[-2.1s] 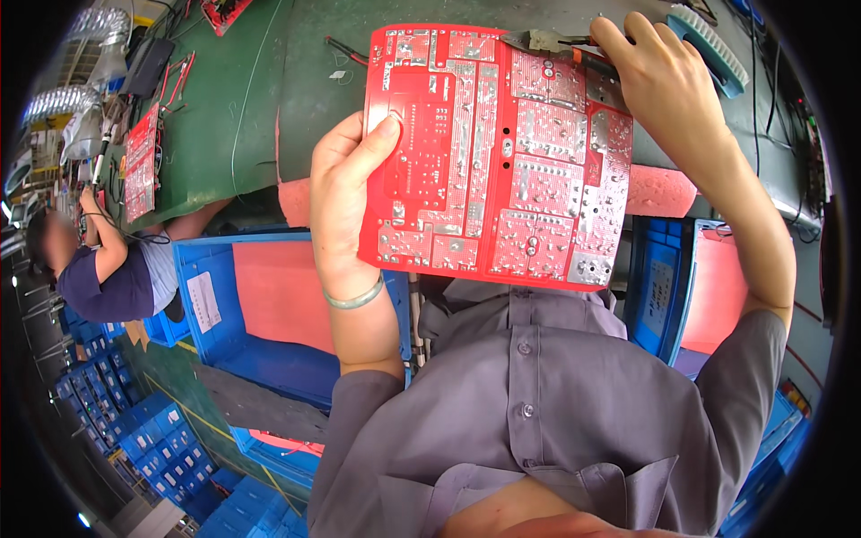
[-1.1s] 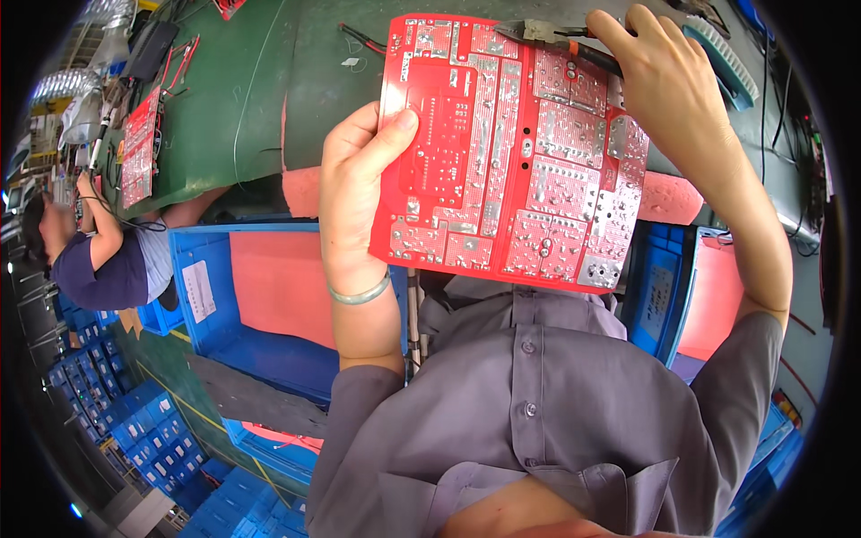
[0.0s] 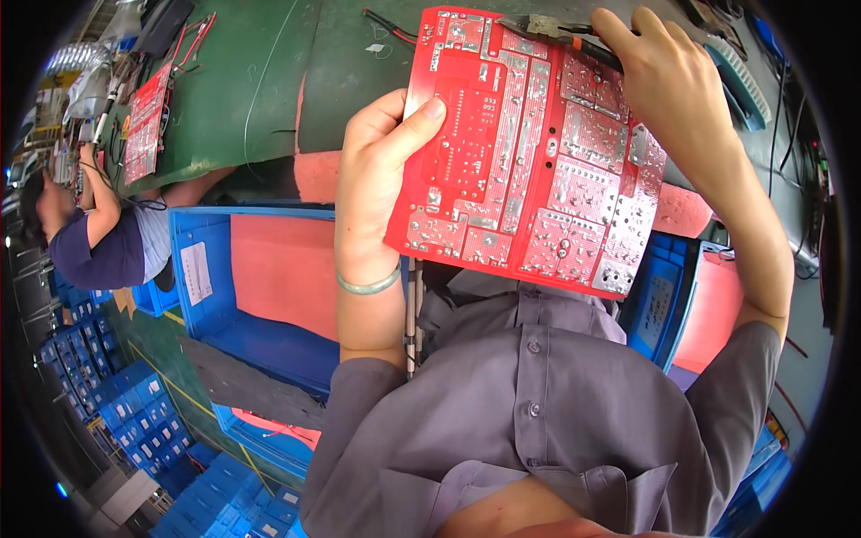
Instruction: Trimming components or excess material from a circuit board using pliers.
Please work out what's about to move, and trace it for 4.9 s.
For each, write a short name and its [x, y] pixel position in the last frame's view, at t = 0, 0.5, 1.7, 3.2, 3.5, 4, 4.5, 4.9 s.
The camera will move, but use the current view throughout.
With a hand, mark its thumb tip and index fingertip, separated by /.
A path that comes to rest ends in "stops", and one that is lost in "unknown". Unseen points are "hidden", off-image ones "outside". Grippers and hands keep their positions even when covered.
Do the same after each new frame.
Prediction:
red circuit board: [534, 147] [534, 145] [535, 144] [528, 141] [526, 141] [528, 143] [538, 136] [496, 177]
cutting pliers with black and orange handles: [568, 34] [567, 12] [534, 22] [511, 14] [509, 15] [502, 16] outside outside
left hand: [435, 95]/[456, 98] [438, 97]/[457, 96] [436, 93]/[456, 94] [443, 103]/[463, 102] [441, 103]/[461, 102] [441, 99]/[462, 100] [433, 99]/[459, 99] [480, 65]/[499, 71]
right hand: [640, 66]/[623, 43] [638, 44]/[613, 14] [604, 37]/[593, 23] [591, 22]/outside [591, 31]/[575, 12] [574, 25]/[564, 13] outside [636, 9]/outside

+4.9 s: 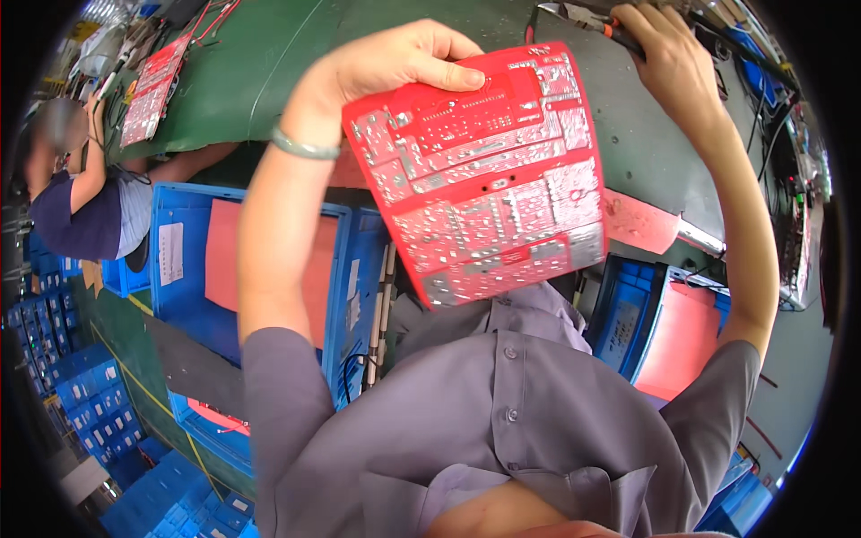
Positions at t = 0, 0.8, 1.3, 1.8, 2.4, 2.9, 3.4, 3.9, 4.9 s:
red circuit board: [484, 175] [488, 166] [496, 165] [496, 167] [490, 168] [491, 169] [489, 170] [492, 164] [519, 102]
cutting pliers with black and orange handles: [603, 23] [630, 69] [626, 64] [636, 71] [619, 68] [618, 61] [608, 62] [655, 74] [677, 143]
left hand: [485, 75]/[500, 84] [509, 75]/[530, 54] [507, 93]/[561, 64] [516, 84]/[550, 61] [517, 80]/[544, 55] [519, 87]/[556, 61] [511, 88]/[554, 61] [470, 59]/[485, 65] [397, 20]/[401, 32]
right hand: [626, 46]/[624, 31] [654, 74]/[650, 50] [661, 63]/[653, 52] [663, 73]/[662, 62] [660, 82]/[649, 67] [653, 65]/[638, 38] [659, 77]/[649, 61] [670, 92]/[666, 68] [681, 154]/[679, 124]

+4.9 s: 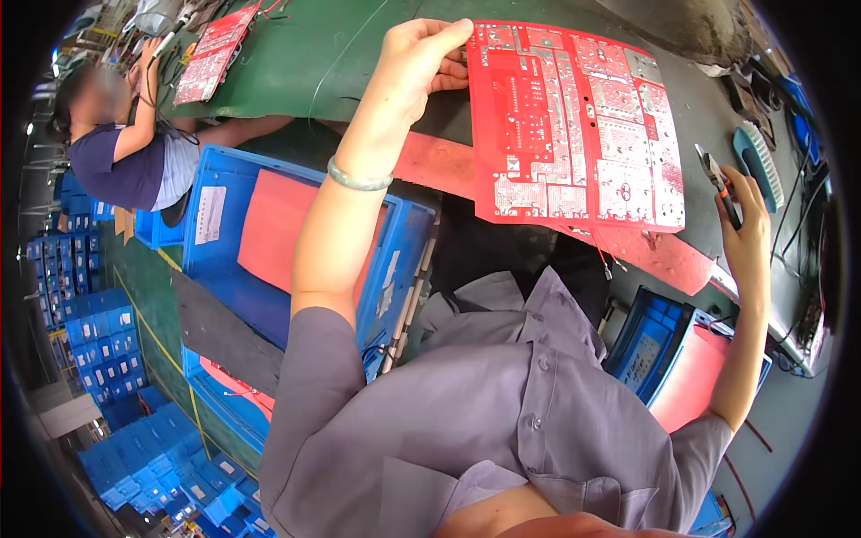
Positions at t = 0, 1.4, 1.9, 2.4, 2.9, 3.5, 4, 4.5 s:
red circuit board: [576, 124] [560, 151] [557, 155] [565, 161] [569, 167] stops
cutting pliers with black and orange handles: [720, 186] [682, 243] [664, 232] [655, 228] [653, 224] [668, 231] [624, 227] [632, 223]
left hand: [465, 26]/[468, 38] [469, 77]/[480, 63] [461, 78]/[465, 63] [463, 79]/[468, 65] [486, 78]/[496, 58] [486, 82]/[493, 53] [489, 85]/[498, 52] [495, 87]/[500, 48]
right hand: [722, 197]/[724, 167] [712, 250]/[704, 208] [700, 236]/[688, 194] [702, 242]/[676, 187] [696, 225]/[669, 182] [699, 235]/[670, 183] [686, 236]/[639, 179] [693, 229]/[643, 176]

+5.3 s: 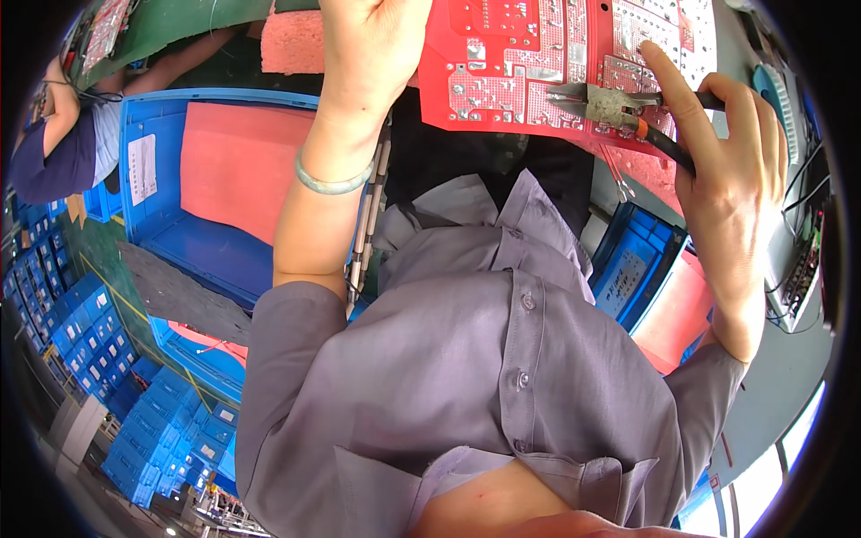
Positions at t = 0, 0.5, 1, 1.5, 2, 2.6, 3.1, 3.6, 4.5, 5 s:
red circuit board: [572, 47] [577, 47] [567, 37] [575, 31] [567, 27] [547, 37] [556, 28] [574, 49] [552, 50] [549, 41]
cutting pliers with black and orange handles: [628, 112] [630, 112] [608, 157] [628, 157] [568, 77] [539, 54] [575, 55] [668, 182] [693, 115] [693, 153]
right hand: [708, 140]/[656, 61] [711, 131]/[658, 59] [686, 151]/[640, 83] [707, 160]/[658, 94] [688, 88]/[577, 3] [619, 54]/outside [674, 67]/outside [719, 203]/[702, 128] [737, 145]/[711, 80] [719, 201]/[726, 125]

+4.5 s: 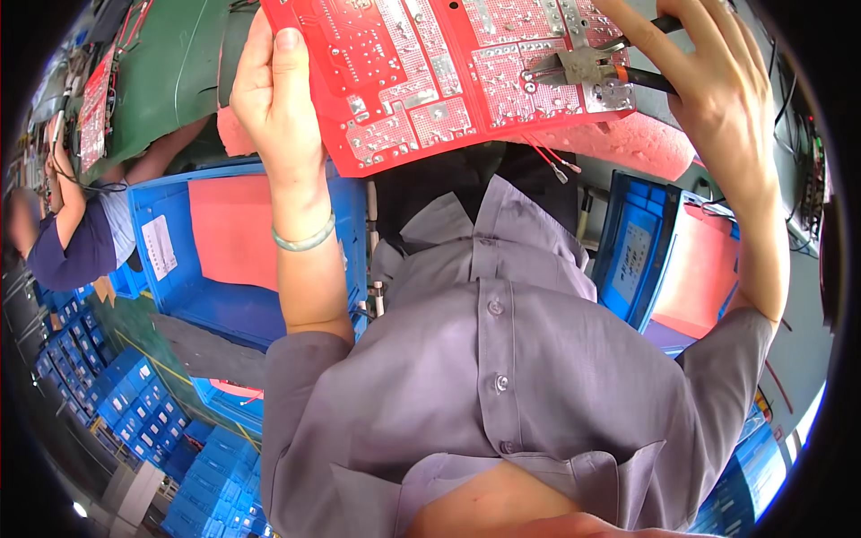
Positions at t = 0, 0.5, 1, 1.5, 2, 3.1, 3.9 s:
red circuit board: [451, 61] [436, 57] [418, 50] [414, 53] stops
cutting pliers with black and orange handles: [605, 65] [632, 104] [607, 114] [593, 127] [586, 128] [596, 125] [592, 138]
left hand: [282, 31]/outside [295, 66]/[291, 22] [309, 132]/[262, 86] [311, 139]/[259, 91] [312, 136]/[260, 89] [313, 135]/[263, 87] [302, 132]/[269, 81]
right hand: [668, 75]/[608, 17] [683, 144]/[653, 58] [666, 176]/[646, 70] [649, 190]/[626, 75] [639, 176]/[625, 94] [621, 180]/[628, 81] [641, 170]/[638, 109]

